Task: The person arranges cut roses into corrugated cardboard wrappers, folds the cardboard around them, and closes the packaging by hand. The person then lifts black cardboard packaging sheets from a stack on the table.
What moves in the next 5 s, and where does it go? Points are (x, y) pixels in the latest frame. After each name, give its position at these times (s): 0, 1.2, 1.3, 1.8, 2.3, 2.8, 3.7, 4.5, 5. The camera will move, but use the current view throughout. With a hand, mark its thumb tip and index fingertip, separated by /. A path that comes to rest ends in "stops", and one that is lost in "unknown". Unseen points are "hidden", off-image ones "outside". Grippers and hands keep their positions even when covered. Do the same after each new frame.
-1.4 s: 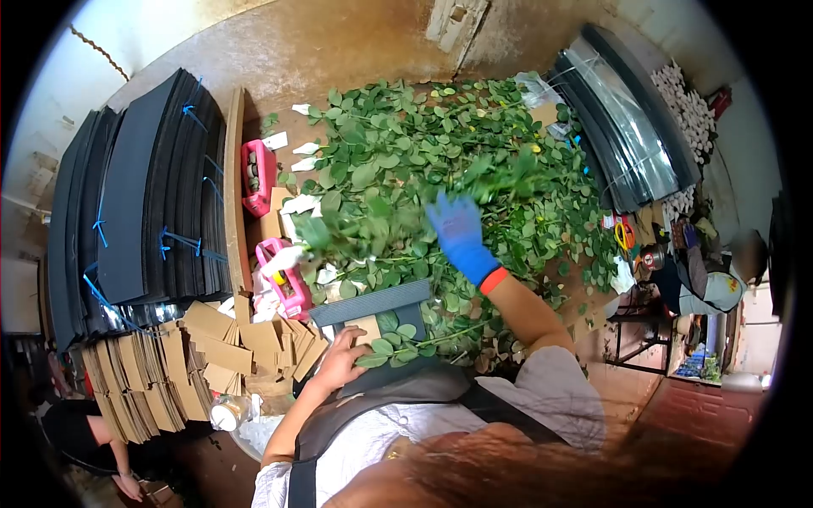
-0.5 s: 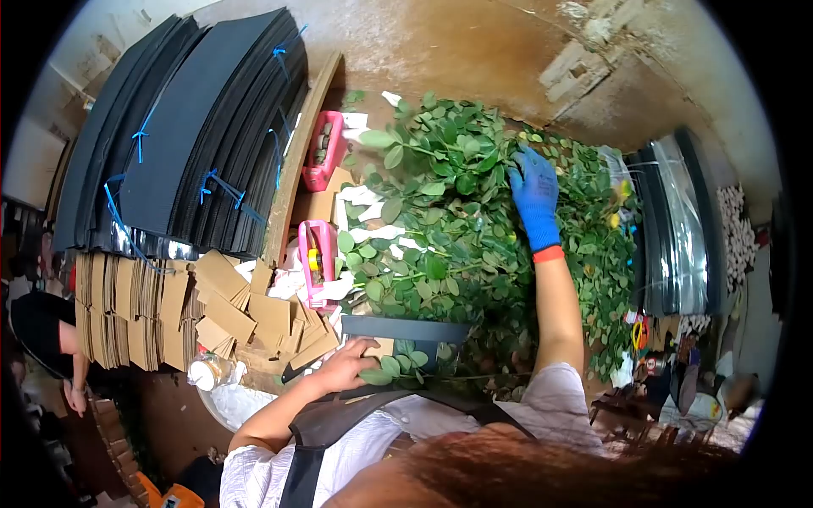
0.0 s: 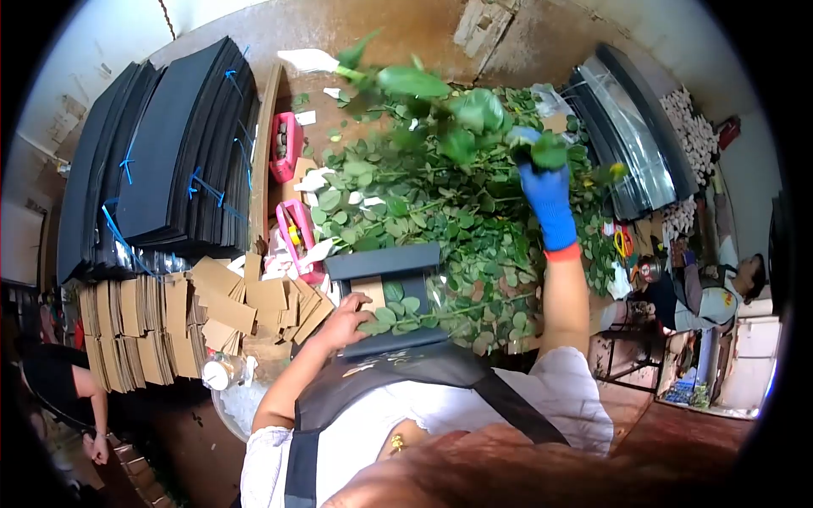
leafy cut rose: (476, 117) (462, 311) (463, 304) (452, 302) (452, 302) hidden hidden hidden hidden
leafy cut rose: hidden hidden hidden (437, 229) (410, 174) (448, 269) (450, 299) hidden hidden
leafy cut rose: hidden hidden hidden hidden hidden hidden (411, 172) (454, 291) hidden
leafy cut rose: hidden hidden hidden hidden hidden hidden hidden (449, 185) (430, 159)
left hand: (366, 334)/(373, 320) (367, 330)/(376, 307) (368, 331)/(375, 309) (374, 316)/(371, 308) (374, 315)/(374, 309) (371, 304)/(367, 294) (372, 304)/(371, 295) (374, 306)/(365, 288) (373, 304)/(363, 288)
right hand: (520, 158)/(522, 141) (491, 303)/(480, 293) (489, 301)/(485, 291) (461, 238)/(467, 232) (422, 179)/(408, 167) (479, 266)/(466, 260) (478, 175)/(465, 156) (466, 197)/(463, 191) (459, 157)/(450, 149)

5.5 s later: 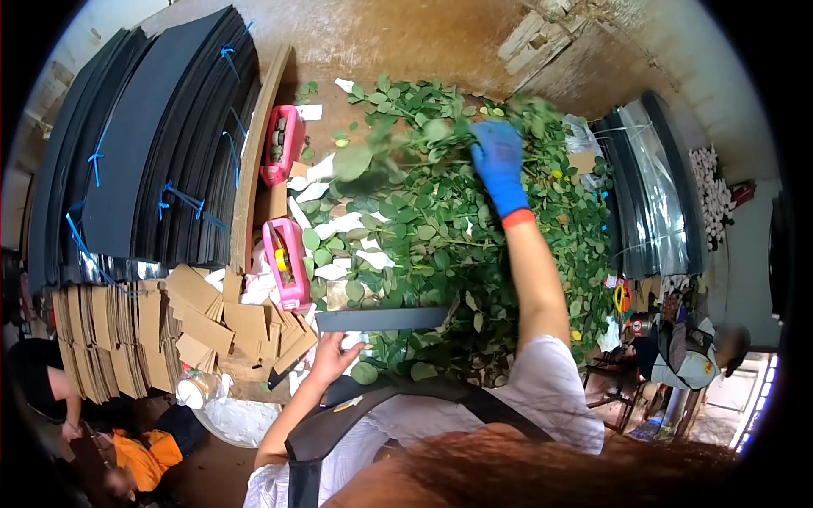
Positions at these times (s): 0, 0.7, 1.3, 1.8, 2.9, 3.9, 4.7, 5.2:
leafy cut rose: (445, 142) (444, 327) (440, 328) (442, 334) (439, 328) stops
white rosebud sleeves: hidden (360, 346) (350, 345) (345, 357) (346, 361) (344, 365) (324, 386) (308, 396)
left hand: (362, 345)/(352, 325) (361, 346)/(352, 322) (361, 344)/(335, 315) (330, 325)/(331, 331) (340, 346)/(330, 345) (348, 364)/(336, 359) (342, 371)/(332, 364) (287, 374)/(294, 376)
right hand: (475, 142)/(474, 130) (477, 328)/(468, 311) (384, 332)/(388, 315) (384, 324)/(389, 309) (377, 336)/(386, 315) (376, 350)/(382, 318) (371, 374)/(375, 361) (378, 361)/(384, 360)

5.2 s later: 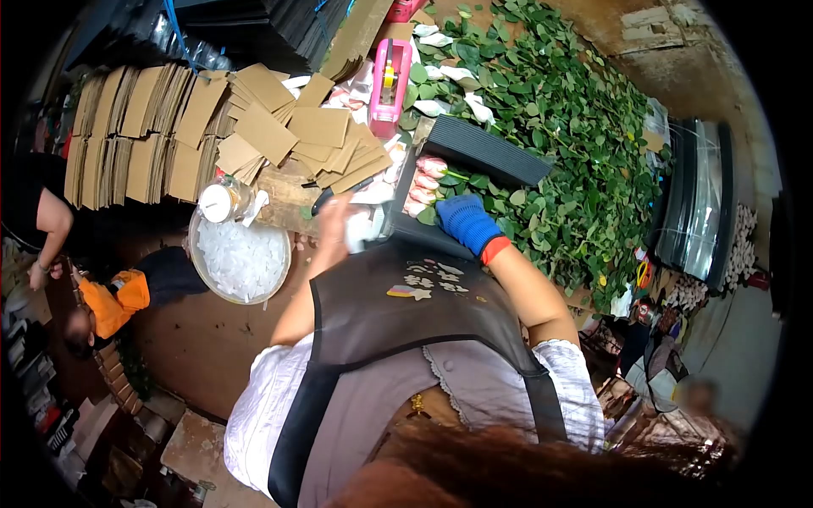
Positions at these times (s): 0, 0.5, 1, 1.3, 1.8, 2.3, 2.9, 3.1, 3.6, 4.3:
left hand: (349, 193)/(354, 199) (378, 213)/(369, 195) (415, 216)/(417, 165) (425, 205)/(416, 169) (434, 192)/(425, 172) (434, 188)/(421, 150) (434, 182)/(423, 166) (434, 183)/(426, 163) (427, 179)/(414, 168) (434, 179)/(424, 163)
right hand: (443, 214)/(446, 217) (433, 216)/(436, 213) (438, 200)/(440, 199) (444, 202)/(446, 199) (442, 192)/(445, 188) (448, 185)/(454, 178) (447, 188)/(446, 176) (446, 189)/(443, 180) (437, 184)/(440, 178) (447, 189)/(439, 172)

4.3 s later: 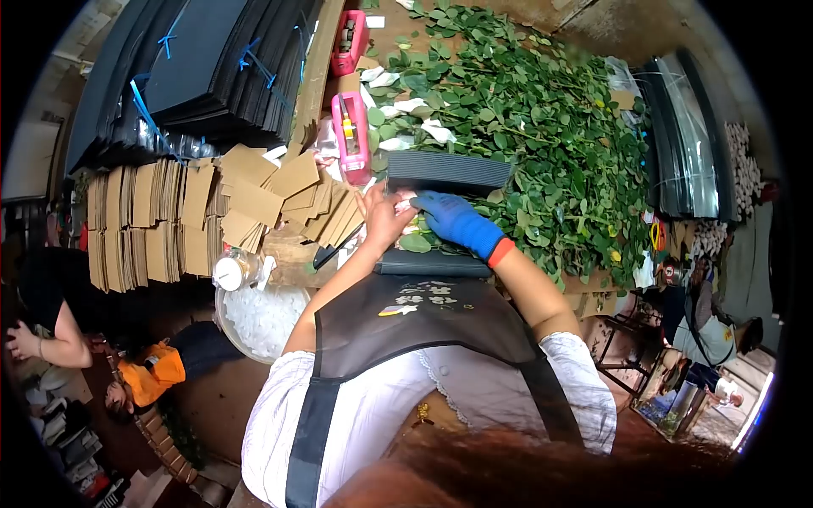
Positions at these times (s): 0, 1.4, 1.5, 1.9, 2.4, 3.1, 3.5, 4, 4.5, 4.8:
black corrugated cardboard sheet: (191, 53) (421, 55) (467, 87) (467, 113) (444, 94) (411, 134) (420, 116) (461, 108) (421, 243) (437, 139)
left hand: (415, 210)/(403, 197) (428, 253)/(448, 247) (427, 262)/(444, 246) (389, 213)/(382, 208) (390, 218)/(381, 206) (383, 233)/(373, 241) (382, 240)/(374, 247) (410, 228)/(418, 220) (423, 238)/(430, 206) (424, 239)/(427, 205)
right hand: (426, 215)/(415, 201) (467, 220)/(423, 204) (456, 218)/(446, 204) (474, 241)/(481, 237) (443, 236)/(440, 219) (438, 248)/(422, 233) (437, 250)/(421, 234) (434, 252)/(419, 241) (425, 268)/(411, 235) (407, 191)/(410, 165)

